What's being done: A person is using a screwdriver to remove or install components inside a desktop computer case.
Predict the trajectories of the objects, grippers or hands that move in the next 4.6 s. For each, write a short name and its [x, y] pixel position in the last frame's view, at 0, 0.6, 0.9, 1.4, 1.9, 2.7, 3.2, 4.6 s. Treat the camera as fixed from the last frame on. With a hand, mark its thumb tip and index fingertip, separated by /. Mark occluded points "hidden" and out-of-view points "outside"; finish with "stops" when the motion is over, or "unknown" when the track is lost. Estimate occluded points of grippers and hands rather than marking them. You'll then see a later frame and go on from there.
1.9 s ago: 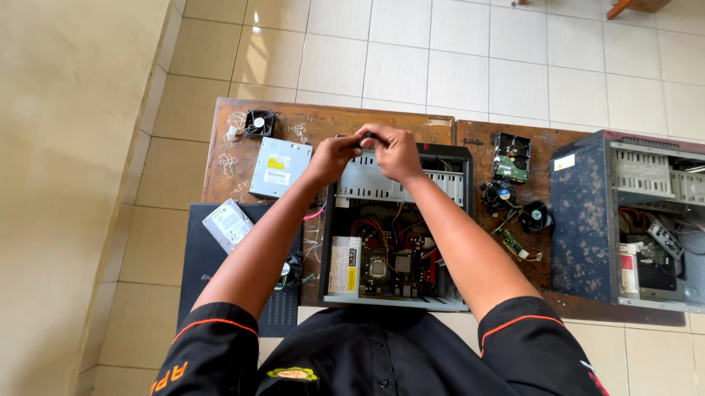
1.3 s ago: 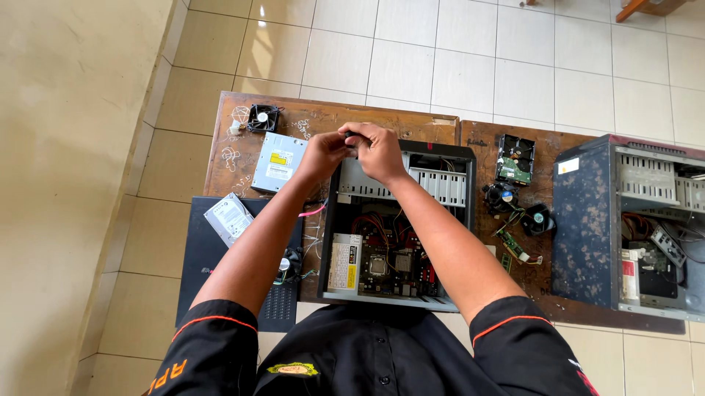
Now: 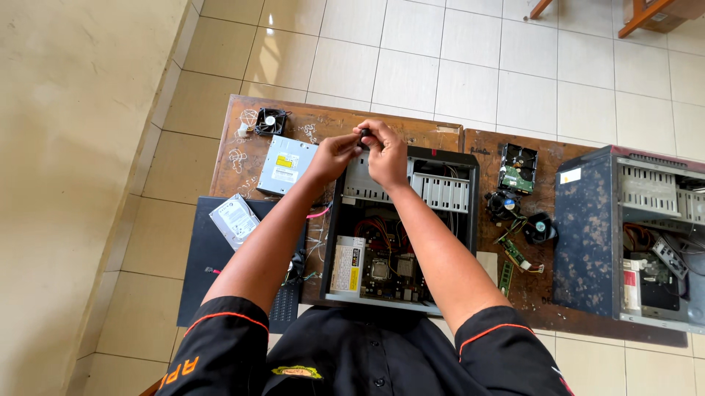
black-handled screwdriver: [363, 135] [365, 136] [367, 136] [365, 137] [362, 138] [363, 132] [359, 138] [336, 128]
left hand: [365, 149]/[366, 138] [366, 151]/[371, 140] [364, 145]/[365, 137] [369, 147]/[367, 134] [366, 150]/[364, 136] [365, 145]/[363, 137] [368, 150]/[362, 135] [346, 138]/[345, 126]
right hand: [361, 132]/[356, 126] [357, 134]/[361, 126] [351, 134]/[355, 124] [351, 134]/[354, 128] [355, 130]/[361, 128] [356, 132]/[356, 120] [357, 134]/[362, 132] [359, 150]/[360, 154]

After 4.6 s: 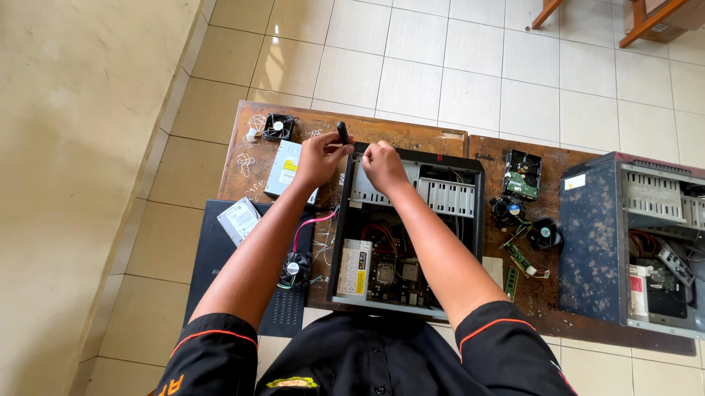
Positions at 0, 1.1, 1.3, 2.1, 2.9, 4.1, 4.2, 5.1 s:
black-handled screwdriver: [344, 136] outside outside [677, 351] [629, 332] [376, 228] [351, 218] [323, 222]
left hand: [354, 146]/[353, 134] outside outside [675, 358]/[688, 355] [633, 340]/[639, 335] [379, 231]/[383, 214] [354, 220]/[359, 204] [325, 221]/[328, 208]
right hand: [366, 158]/[367, 162] outside outside [611, 353]/[609, 352] [607, 342]/[599, 339] [414, 235]/[406, 228] [393, 226]/[389, 221] [338, 206]/[339, 206]

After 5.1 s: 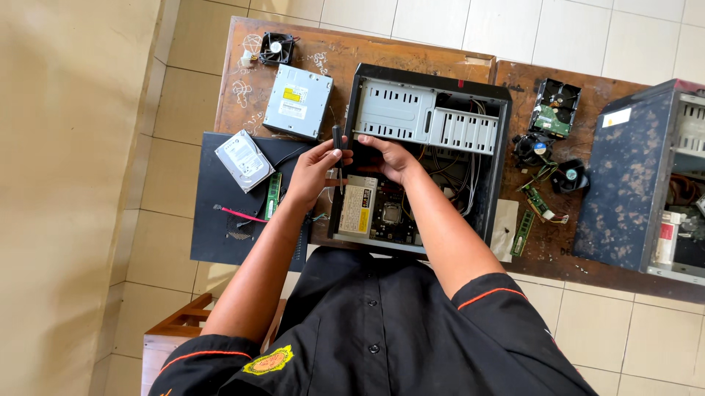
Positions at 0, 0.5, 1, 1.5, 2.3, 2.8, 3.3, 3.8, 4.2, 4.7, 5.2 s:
black-handled screwdriver: [338, 153] [342, 156] [338, 153] [341, 154] [340, 152] [339, 152] [340, 158] [345, 160] [345, 159] [394, 173] [495, 234]
left hand: [340, 152]/[344, 138] [343, 154]/[346, 140] [341, 151]/[343, 136] [343, 151]/[345, 137] [341, 151]/[343, 137] [341, 150]/[342, 136] [341, 157]/[342, 144] [343, 161]/[344, 148] [342, 162]/[342, 150] [388, 187]/[388, 172] [354, 259]/[333, 199]
right hand: [355, 135]/[356, 137] [355, 135]/[355, 134] [349, 131]/[351, 124] [352, 137]/[359, 128] [350, 143]/[363, 128] [352, 148]/[358, 136] [352, 165]/[350, 158] [345, 183]/[348, 176] [344, 170]/[363, 158] [387, 177]/[387, 169] [475, 233]/[497, 222]

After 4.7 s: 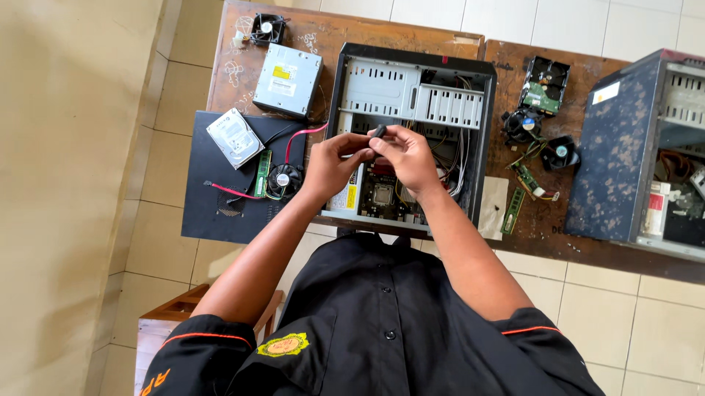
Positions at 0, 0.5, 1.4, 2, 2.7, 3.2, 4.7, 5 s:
black-handled screwdriver: [377, 136] [483, 205] [483, 172] [484, 173] [482, 177] [483, 191] [463, 212] [404, 228]
open black desktop computer case: [404, 143] [406, 142] [408, 108] [410, 109] [409, 109] [411, 107] [418, 112] [418, 112]
left hand: [371, 151]/[372, 136] [338, 227]/[318, 167] [345, 188]/[322, 140] [346, 116]/[350, 104] [352, 103]/[353, 104] [336, 147]/[319, 119] [358, 207]/[358, 210] [369, 216]/[372, 210]
right hand: [369, 139]/[370, 131] [463, 204]/[487, 194] [470, 174]/[478, 188] [470, 174]/[479, 188] [475, 172]/[482, 186] [466, 186]/[478, 196] [461, 211]/[456, 205] [402, 241]/[410, 224]

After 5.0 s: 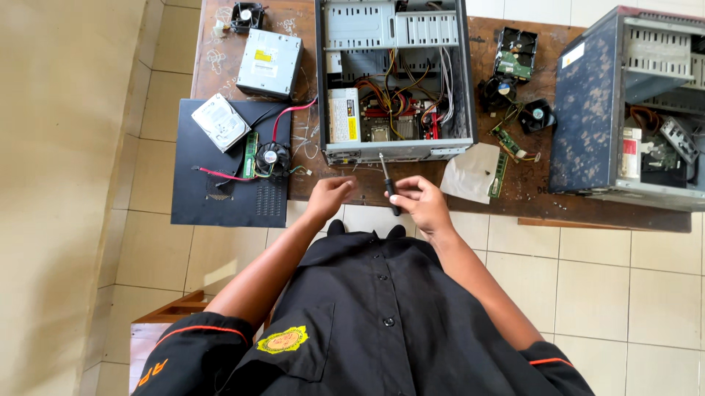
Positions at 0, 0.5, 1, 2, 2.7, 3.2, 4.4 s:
black-handled screwdriver: [390, 187] [366, 191] [367, 190] [356, 190] [365, 190] stops
left hand: [356, 184]/[359, 179] [364, 167]/[358, 160] [366, 165]/[361, 159] [364, 165]/[365, 164] stops
right hand: [389, 199]/[396, 183] [365, 199]/[367, 180] [368, 197]/[369, 179] [364, 195]/[357, 193] [360, 196]/[354, 195] [360, 179]/[357, 190] [353, 183]/[356, 194]

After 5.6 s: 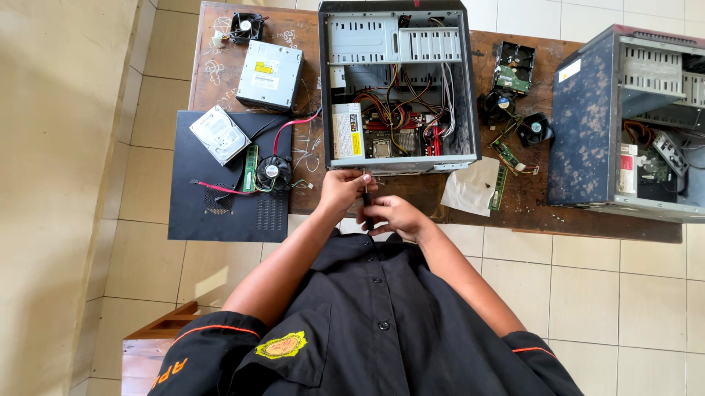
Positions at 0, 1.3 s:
black-handled screwdriver: [367, 204] [431, 174]
left hand: [373, 176]/[372, 173] [385, 158]/[386, 151]
right hand: [358, 211]/[359, 213] [398, 171]/[398, 166]

